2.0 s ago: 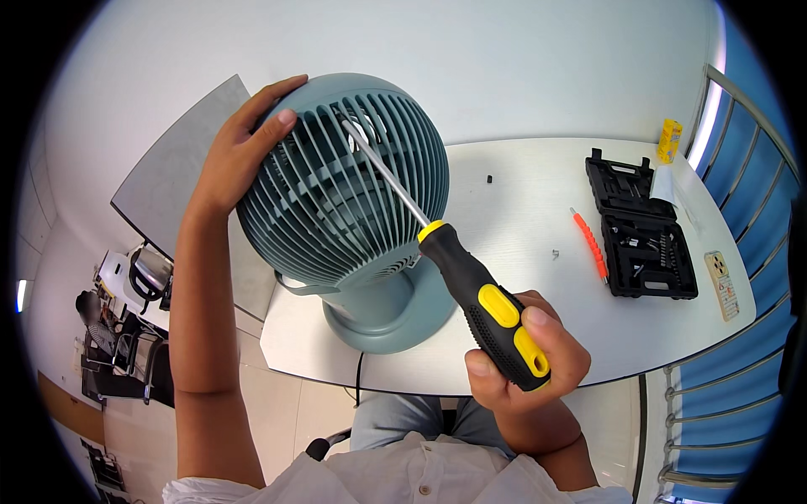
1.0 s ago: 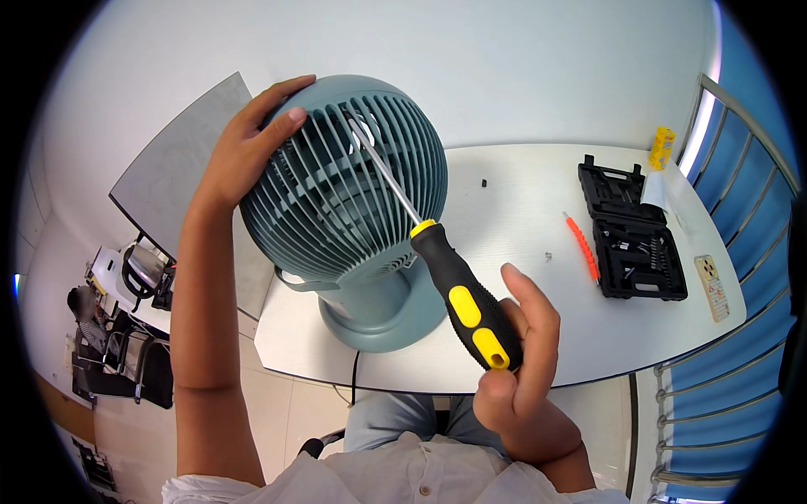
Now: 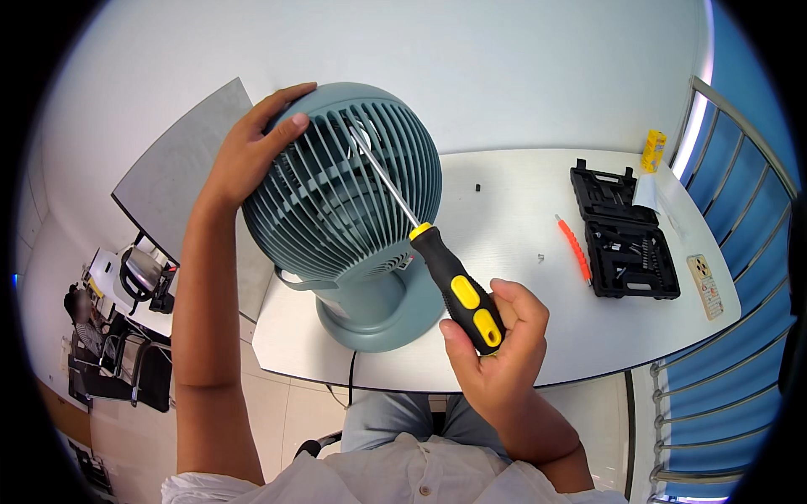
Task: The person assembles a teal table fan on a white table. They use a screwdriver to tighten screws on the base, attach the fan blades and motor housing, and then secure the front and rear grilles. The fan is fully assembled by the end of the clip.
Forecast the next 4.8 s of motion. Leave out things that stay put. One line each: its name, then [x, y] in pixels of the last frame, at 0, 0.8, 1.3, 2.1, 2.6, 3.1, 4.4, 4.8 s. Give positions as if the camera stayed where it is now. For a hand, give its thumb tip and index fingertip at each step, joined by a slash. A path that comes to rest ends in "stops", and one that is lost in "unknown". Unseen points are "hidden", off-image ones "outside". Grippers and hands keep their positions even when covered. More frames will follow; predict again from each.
black and yellow screwdriver: [430, 248] [433, 250] [440, 240] [423, 255] [439, 238] [436, 242] [443, 232] [436, 236]
right hand: [438, 326]/[494, 275] [443, 337]/[486, 292] [452, 320]/[504, 281] [437, 337]/[477, 297] [460, 319]/[501, 264] [441, 332]/[491, 282] [464, 318]/[508, 270] [453, 330]/[505, 288]

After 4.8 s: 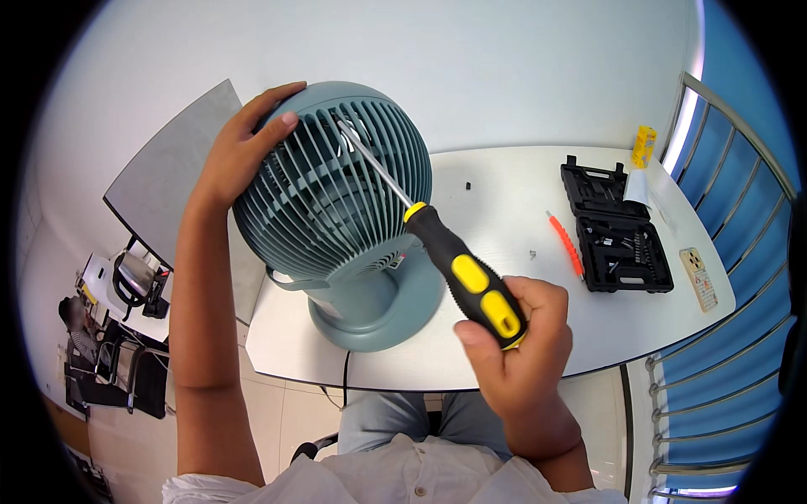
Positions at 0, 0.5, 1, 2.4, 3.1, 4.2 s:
black and yellow screwdriver: [429, 231] [417, 235] [410, 240] [431, 225] [421, 227] [414, 231]
right hand: [448, 326]/[499, 282] [436, 336]/[480, 291] [439, 339]/[465, 300] [444, 320]/[502, 255] [440, 323]/[500, 272] [435, 320]/[485, 281]

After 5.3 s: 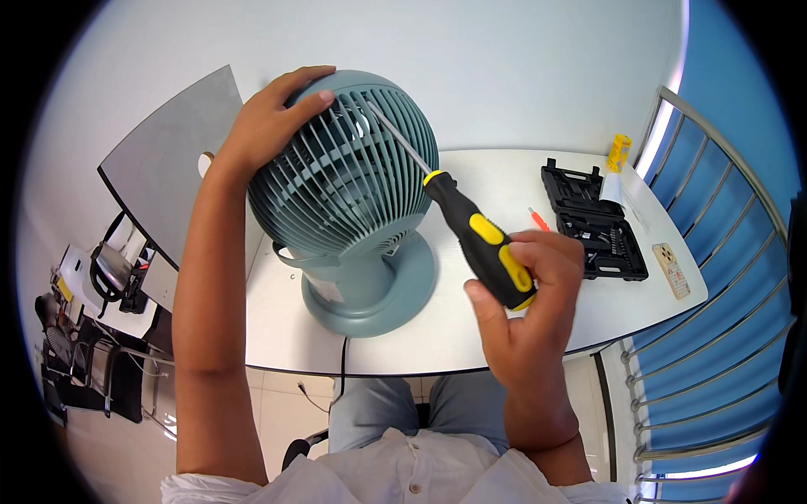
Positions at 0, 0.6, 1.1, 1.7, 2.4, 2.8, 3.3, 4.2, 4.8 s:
black and yellow screwdriver: [445, 194] [449, 195] [452, 191] [455, 193] [453, 191] [466, 184] [448, 199] [452, 195] [469, 182]
right hand: [469, 278]/[518, 236] [472, 281]/[510, 234] [458, 268]/[502, 218] [471, 284]/[520, 233] [477, 276]/[504, 231] [480, 252]/[521, 210] [465, 287]/[498, 238] [468, 258]/[496, 222] [490, 247]/[510, 194]

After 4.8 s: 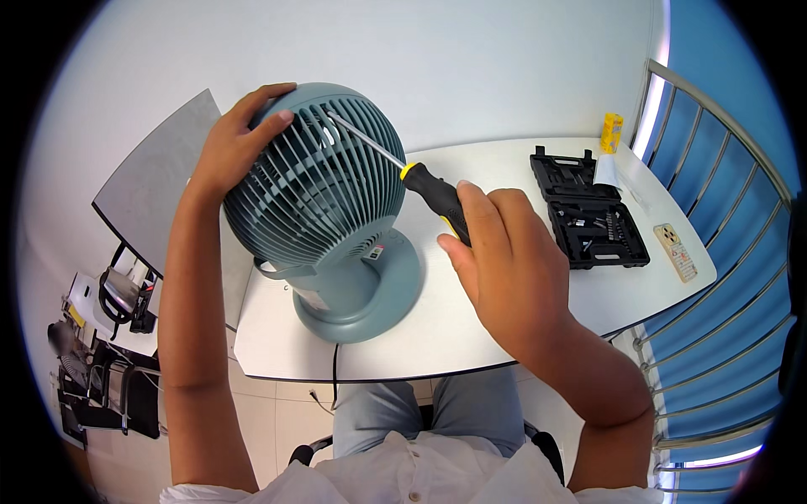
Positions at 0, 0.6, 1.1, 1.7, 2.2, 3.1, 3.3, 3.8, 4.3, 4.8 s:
black and yellow screwdriver: [422, 181] [436, 177] [423, 182] [424, 190] [386, 218] [387, 233] [386, 233] [377, 243] stops
right hand: [455, 246]/[463, 189] [475, 197]/[468, 215] [453, 233]/[459, 185] [451, 243]/[462, 206] [402, 289]/[403, 267] [401, 300]/[411, 289] [402, 300]/[408, 290] [400, 307]/[390, 299] [391, 302]/[389, 286] [385, 312]/[408, 256]

